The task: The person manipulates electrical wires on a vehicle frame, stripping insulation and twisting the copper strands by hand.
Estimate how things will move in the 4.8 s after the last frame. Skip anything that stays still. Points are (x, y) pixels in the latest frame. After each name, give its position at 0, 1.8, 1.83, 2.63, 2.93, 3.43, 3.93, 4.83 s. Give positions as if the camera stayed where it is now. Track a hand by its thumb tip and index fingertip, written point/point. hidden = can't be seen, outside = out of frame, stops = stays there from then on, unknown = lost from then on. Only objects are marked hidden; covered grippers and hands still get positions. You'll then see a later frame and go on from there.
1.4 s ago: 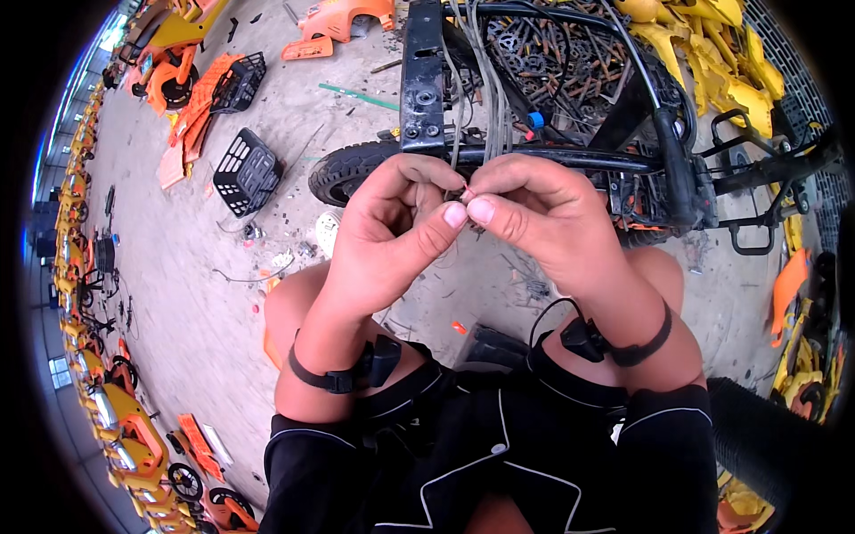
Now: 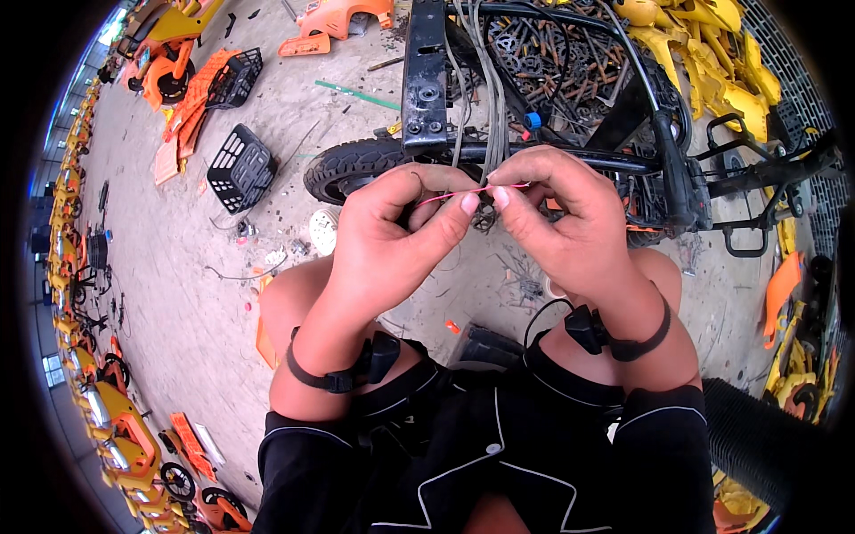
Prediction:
thin red and black wire: (481, 190) (459, 200) (460, 199) (485, 204) (501, 206) (513, 207) stops
left hand: (470, 203)/(470, 191) (451, 215)/(449, 197) (452, 214)/(450, 196) (475, 216)/(476, 204) (484, 223)/(492, 208) (489, 230)/(501, 214) (486, 237)/(495, 223) (477, 251)/(492, 233)
right hand: (501, 199)/(497, 185) (487, 201)/(484, 182) (487, 203)/(483, 183) (496, 207)/(493, 195) (506, 205)/(509, 196) (518, 205)/(522, 199) (517, 199)/(524, 193) (538, 170)/(544, 164)

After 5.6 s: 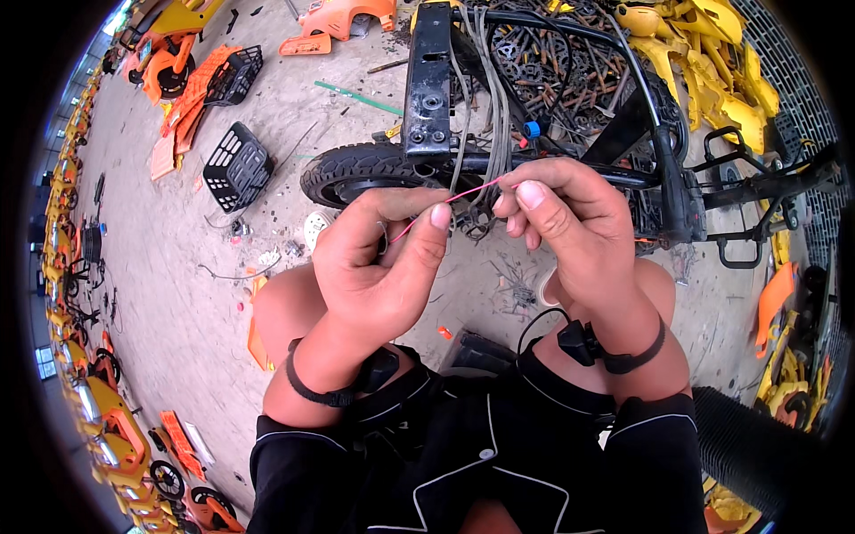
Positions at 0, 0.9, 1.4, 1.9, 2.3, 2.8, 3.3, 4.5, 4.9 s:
thin red and black wire: (461, 195) (488, 205) (489, 208) (486, 215) (491, 215) (487, 208) stops
left hand: (439, 215)/(436, 201) (474, 218)/(471, 207) (477, 222)/(473, 211) (493, 237)/(492, 210) (488, 238)/(489, 205) (481, 225)/(476, 209) (476, 225)/(469, 210) (479, 220)/(478, 203) (476, 217)/(474, 201)
right hand: (524, 196)/(503, 183) (522, 206)/(512, 183) (530, 198)/(512, 180) (523, 196)/(507, 184) (529, 182)/(509, 175) (508, 198)/(491, 187) (504, 203)/(494, 192) (521, 191)/(503, 199) (518, 188)/(504, 204)

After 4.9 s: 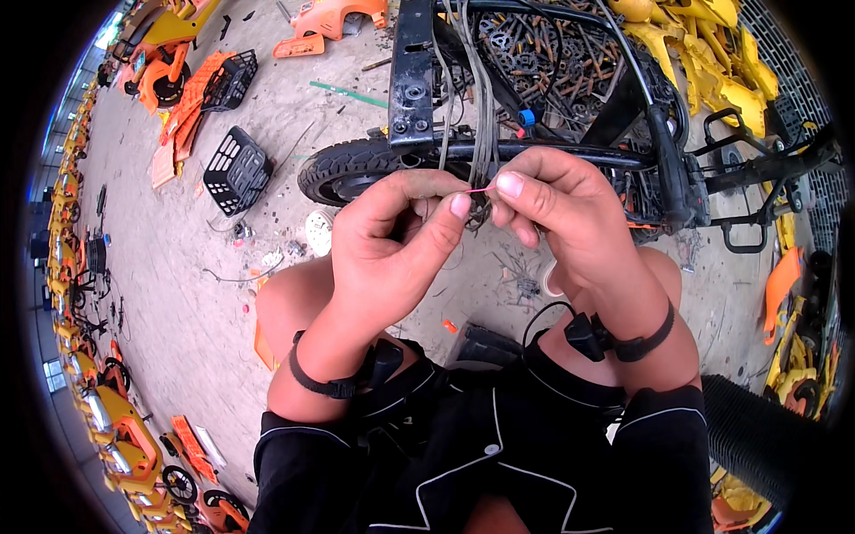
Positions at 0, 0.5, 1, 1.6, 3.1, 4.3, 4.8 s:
thin red and black wire: (474, 191) (449, 171) (453, 177) (442, 181) (448, 199) stops
grey cable bundle: (484, 111) (484, 111) (484, 111) (485, 123) stops
left hand: (463, 206)/(461, 190) (441, 186)/(437, 177) (444, 190)/(440, 182) (432, 195)/(427, 191) (442, 207)/(421, 219) stops
right hand: (505, 174)/(492, 192) (497, 190)/(486, 196) (512, 217)/(512, 217) (482, 217)/(493, 203) (471, 199)/(487, 203) (478, 197)/(479, 197) (479, 196)/(480, 196)

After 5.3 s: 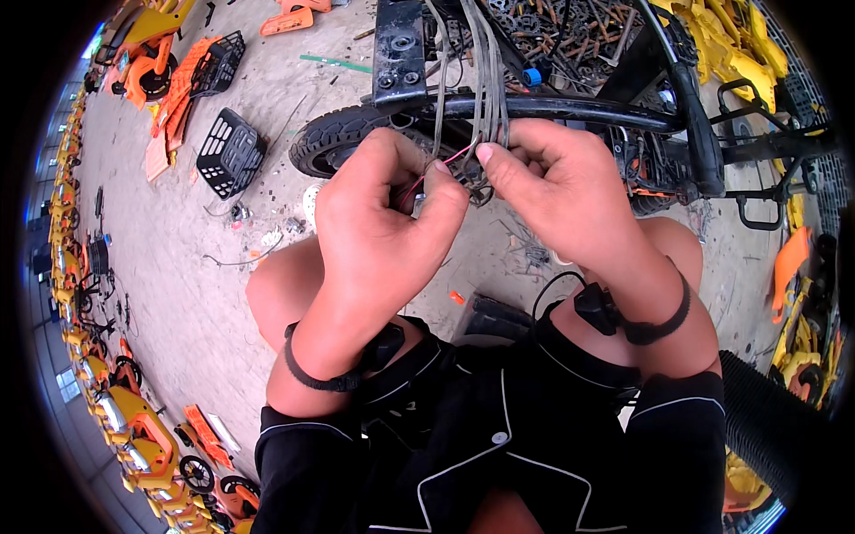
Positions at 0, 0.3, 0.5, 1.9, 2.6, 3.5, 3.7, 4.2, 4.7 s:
thin red and black wire: (446, 162) (448, 158) (449, 156) (461, 162) (455, 162) (461, 172) (461, 171) (459, 165) (449, 143)
left hand: (441, 169)/(418, 186) (442, 171)/(420, 183) (445, 168)/(427, 177) (452, 177)/(436, 180) (445, 174)/(433, 179) (451, 182)/(438, 187) (456, 185)/(437, 188) (452, 178)/(432, 182) (445, 150)/(430, 155)
right hand: (484, 159)/(485, 157) (488, 156)/(503, 154) (492, 152)/(504, 141) (500, 148)/(494, 148) (497, 147)/(491, 152) stops

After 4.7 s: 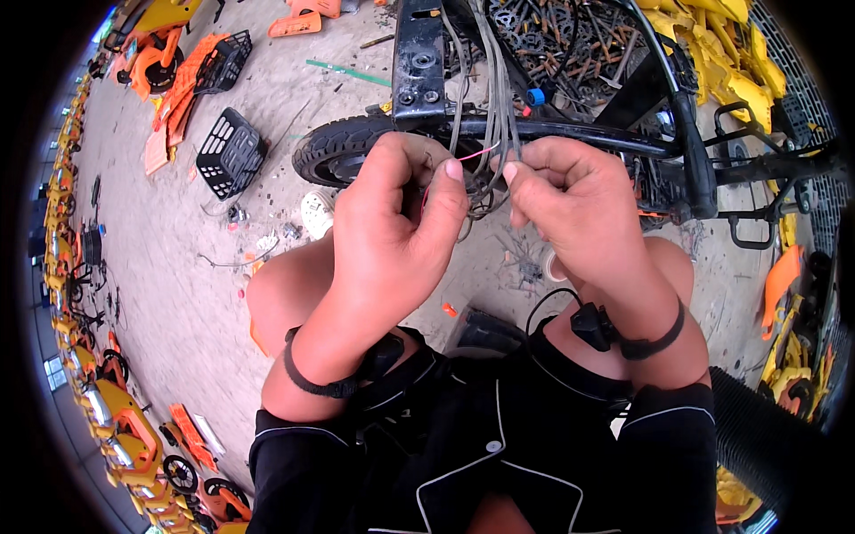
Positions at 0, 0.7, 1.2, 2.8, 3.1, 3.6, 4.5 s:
thin red and black wire: (461, 160) (469, 171) (468, 168) (471, 150) (472, 155) (492, 175) (493, 168)
left hand: (457, 167)/(442, 171) (482, 187)/(473, 180) (492, 194)/(476, 190) (472, 171)/(480, 156) (470, 176)/(474, 166) (494, 191)/(498, 173) (490, 195)/(489, 178)
right hand: (505, 171)/(498, 177) (504, 180)/(498, 183) (506, 181)/(502, 187) (493, 176)/(495, 171) (521, 173)/(534, 189) (505, 197)/(492, 151) (524, 166)/(505, 148)

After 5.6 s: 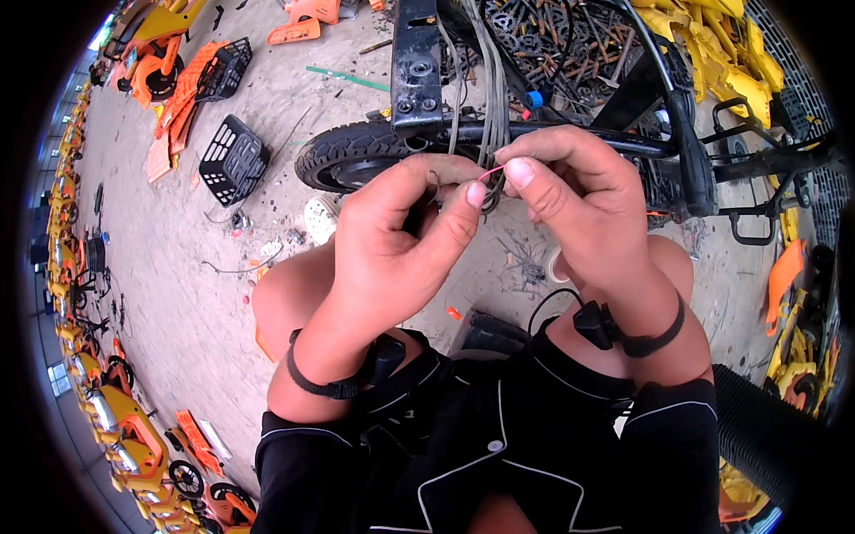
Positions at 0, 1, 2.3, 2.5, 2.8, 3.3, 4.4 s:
thin red and black wire: (488, 172) (496, 166) (506, 157) (507, 158) (502, 164) (484, 173) (487, 179)
right hand: (512, 174)/(502, 158) (513, 176)/(499, 149) (553, 155)/(544, 136) (542, 161)/(534, 140) (530, 168)/(524, 147) (501, 190)/(494, 168) (507, 188)/(503, 174)

